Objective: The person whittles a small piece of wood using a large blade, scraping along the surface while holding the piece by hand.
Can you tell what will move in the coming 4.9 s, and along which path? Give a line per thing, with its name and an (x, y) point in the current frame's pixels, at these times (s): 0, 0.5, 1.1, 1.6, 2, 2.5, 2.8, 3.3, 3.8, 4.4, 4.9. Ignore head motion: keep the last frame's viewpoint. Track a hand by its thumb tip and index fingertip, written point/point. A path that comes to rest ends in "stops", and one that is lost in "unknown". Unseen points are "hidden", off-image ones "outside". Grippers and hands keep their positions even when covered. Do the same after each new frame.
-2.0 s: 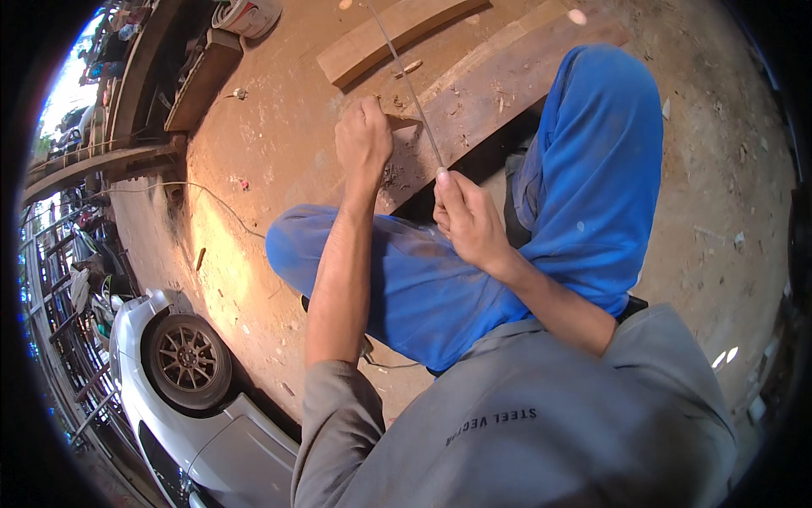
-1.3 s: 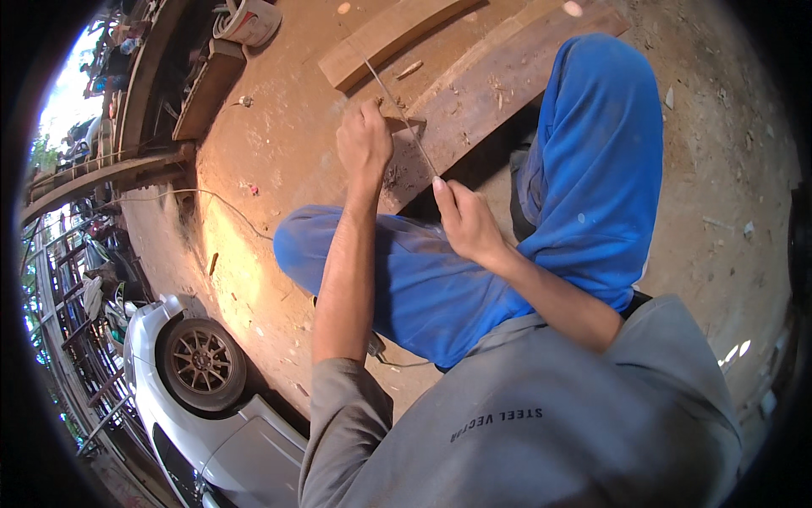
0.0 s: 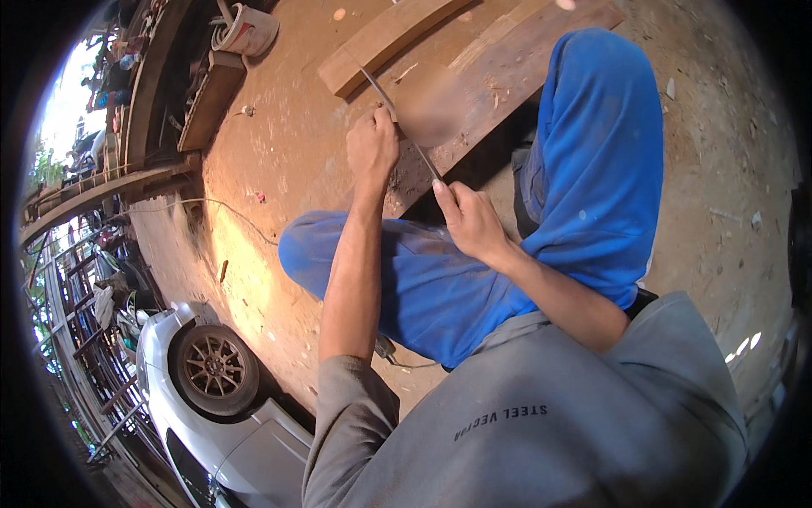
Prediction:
machete with wooden handle: (409, 135) (442, 125) (453, 122) (460, 104) (432, 108) (439, 128) (432, 125) (440, 110) (430, 124) (438, 122) (444, 125)
small tapered wooden stick: (398, 131) (403, 115) (413, 111) (410, 112) (413, 116) (417, 114) (410, 115) (408, 116) (407, 120) (412, 120) (414, 134)
left hand: (381, 110)/(386, 125) (407, 89)/(386, 111) (411, 109)/(399, 110) (421, 111)/(406, 114) (413, 112)/(404, 117) (411, 112)/(401, 114) (408, 115)/(399, 117) (406, 116)/(396, 119) (404, 120)/(397, 121) (403, 120)/(397, 119) (422, 142)/(423, 129)
right hand: (439, 186)/(453, 211) (454, 170)/(464, 199) (463, 170)/(465, 193) (470, 153)/(457, 167) (456, 160)/(455, 173) (461, 159)/(467, 174) (457, 162)/(466, 175) (463, 156)/(468, 169) (453, 159)/(459, 175) (457, 155)/(466, 164) (455, 157)/(467, 173)

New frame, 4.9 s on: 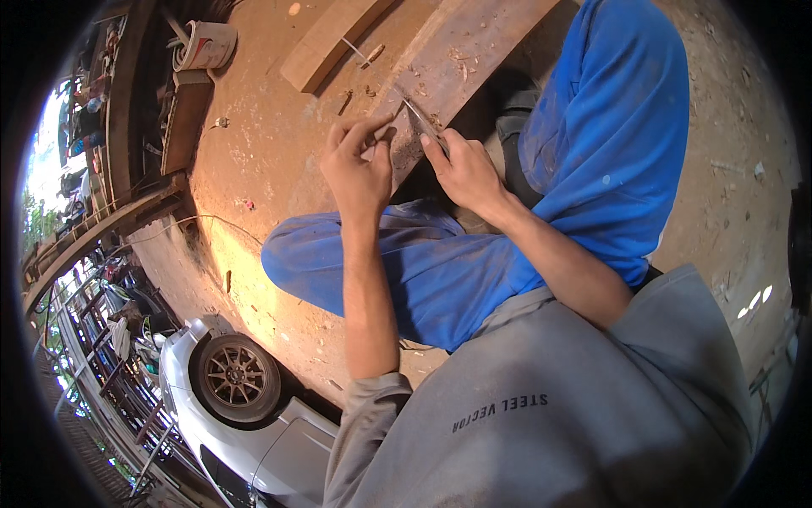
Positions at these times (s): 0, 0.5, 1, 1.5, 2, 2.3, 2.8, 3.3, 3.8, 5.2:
machete with wooden handle: (411, 107) (427, 117) (418, 107) (422, 109) (415, 108) (405, 113) (398, 106) (399, 100) (417, 107) (422, 107)
small tapered wooden stick: (378, 123) (382, 125) (395, 124) (403, 123) (405, 119) (406, 118) (405, 115) (404, 113) (402, 117) (413, 104)
left hand: (388, 130)/(387, 116) (385, 133)/(370, 123) (401, 127)/(390, 116) (404, 128)/(398, 122) (400, 130)/(395, 124) (395, 131)/(391, 126) (393, 128)/(390, 125) (388, 125)/(386, 122) (386, 125)/(382, 123) (399, 117)/(394, 113)
right hand: (427, 139)/(445, 154) (443, 151)/(448, 175) (456, 148)/(460, 173) (456, 145)/(466, 161) (452, 140)/(457, 163) (446, 148)/(455, 161) (444, 148)/(457, 162) (446, 149)/(457, 163) (451, 144)/(462, 160) (454, 142)/(470, 159)

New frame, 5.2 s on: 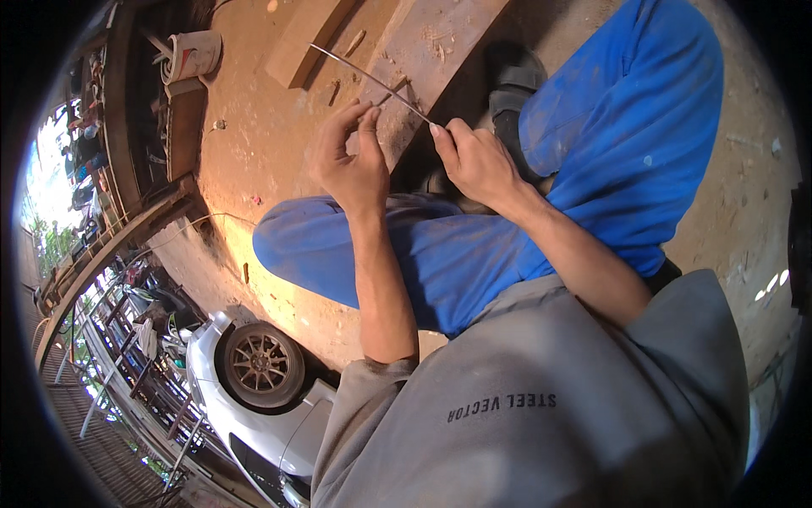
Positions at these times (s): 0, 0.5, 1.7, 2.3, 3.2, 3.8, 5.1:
machete with wooden handle: (400, 98) (409, 77) (423, 93) (427, 91) (432, 64) (439, 61) (441, 55)
small tapered wooden stick: (386, 98) (389, 91) (394, 90) (387, 87) (403, 73) (415, 68) (426, 73)
left hand: (373, 113)/(368, 109) (391, 101)/(372, 93) (389, 100)/(373, 94) (396, 89)/(377, 81) (400, 102)/(381, 89) (397, 84)/(380, 79) (377, 69)/(385, 74)
right hand: (435, 131)/(456, 146) (440, 115)/(461, 131) (451, 118)/(463, 134) (462, 115)/(475, 129) (462, 102)/(484, 126) (473, 85)/(487, 122) (483, 76)/(490, 117)

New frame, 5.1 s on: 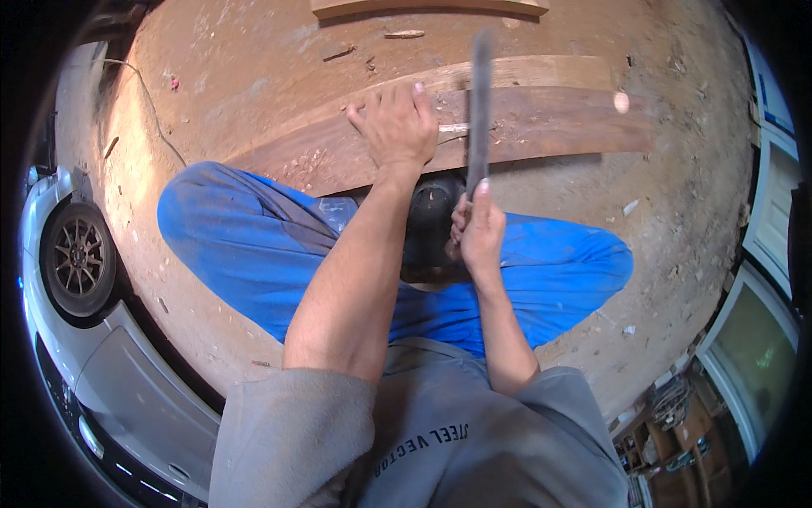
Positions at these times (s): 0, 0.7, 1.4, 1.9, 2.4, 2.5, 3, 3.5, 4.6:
machete with wooden handle: (478, 133) (551, 134) (577, 158) (566, 167) (547, 156) (558, 169) (558, 160) (491, 140) (480, 143)
right hand: (492, 182)/(464, 211) (540, 188)/(492, 202) (550, 204)/(500, 213) (555, 204)/(511, 215) (530, 209)/(493, 222) (530, 210)/(492, 223) (533, 205)/(491, 216) (497, 197)/(471, 223) (497, 195)/(470, 220)

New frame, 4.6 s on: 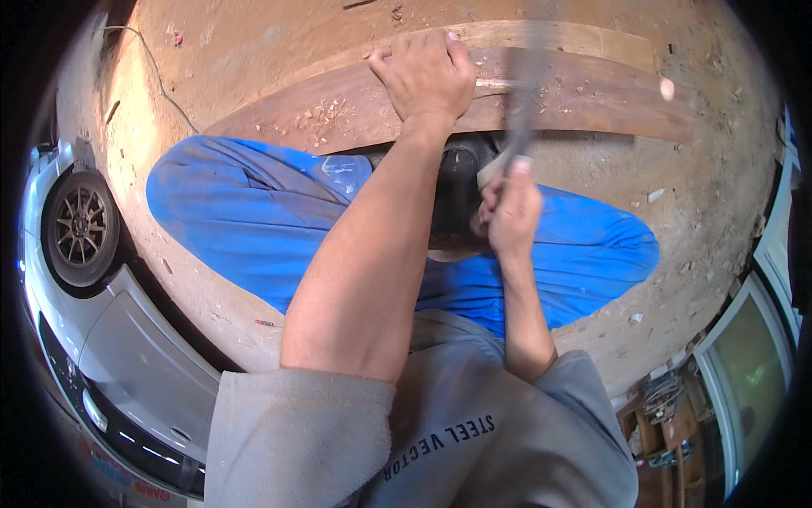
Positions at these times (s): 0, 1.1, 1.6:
machete with wooden handle: (523, 108) (549, 119) (548, 125)
left hand: (455, 37)/(448, 45) (467, 41)/(455, 33) (490, 87)/(487, 67)
right hand: (537, 167)/(503, 191) (526, 147)/(511, 165) (527, 143)/(517, 161)

